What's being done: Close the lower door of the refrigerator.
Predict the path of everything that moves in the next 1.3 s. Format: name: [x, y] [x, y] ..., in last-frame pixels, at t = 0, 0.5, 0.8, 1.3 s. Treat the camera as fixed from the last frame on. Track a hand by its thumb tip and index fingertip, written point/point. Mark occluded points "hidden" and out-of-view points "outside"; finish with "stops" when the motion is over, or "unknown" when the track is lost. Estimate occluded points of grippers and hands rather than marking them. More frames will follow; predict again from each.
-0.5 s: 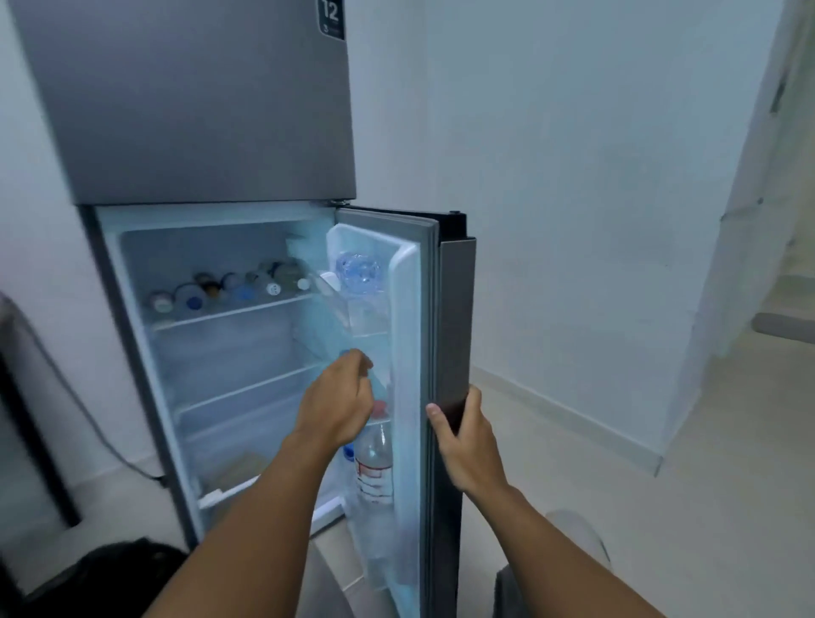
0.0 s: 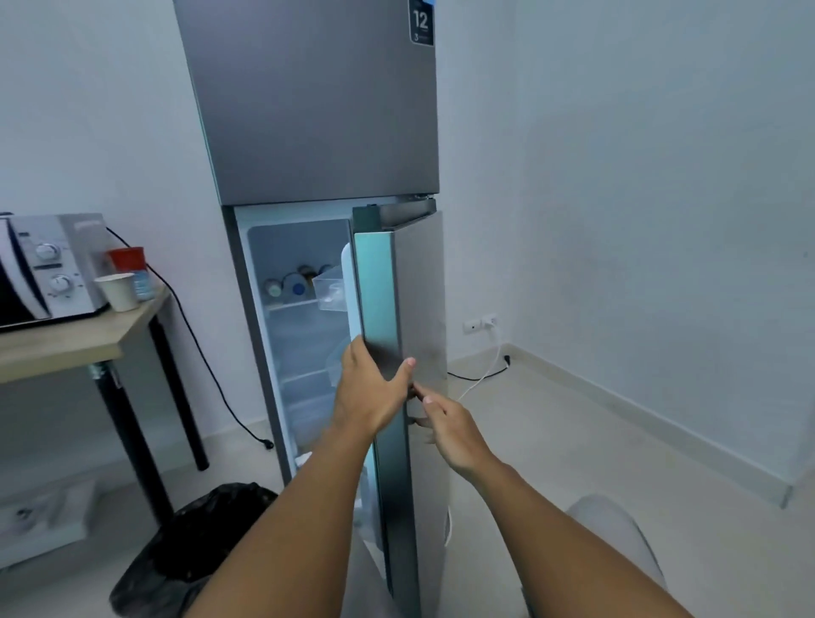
gray lower refrigerator door: [410, 408] [363, 366] [356, 345] [348, 319]
left hand: [410, 356]/[367, 339] [323, 343]/[291, 284] [333, 332]/[324, 277] [325, 319]/[304, 273]
right hand: [425, 394]/[411, 380] [407, 360]/[409, 349] [385, 325]/[396, 292] [358, 305]/[375, 269]

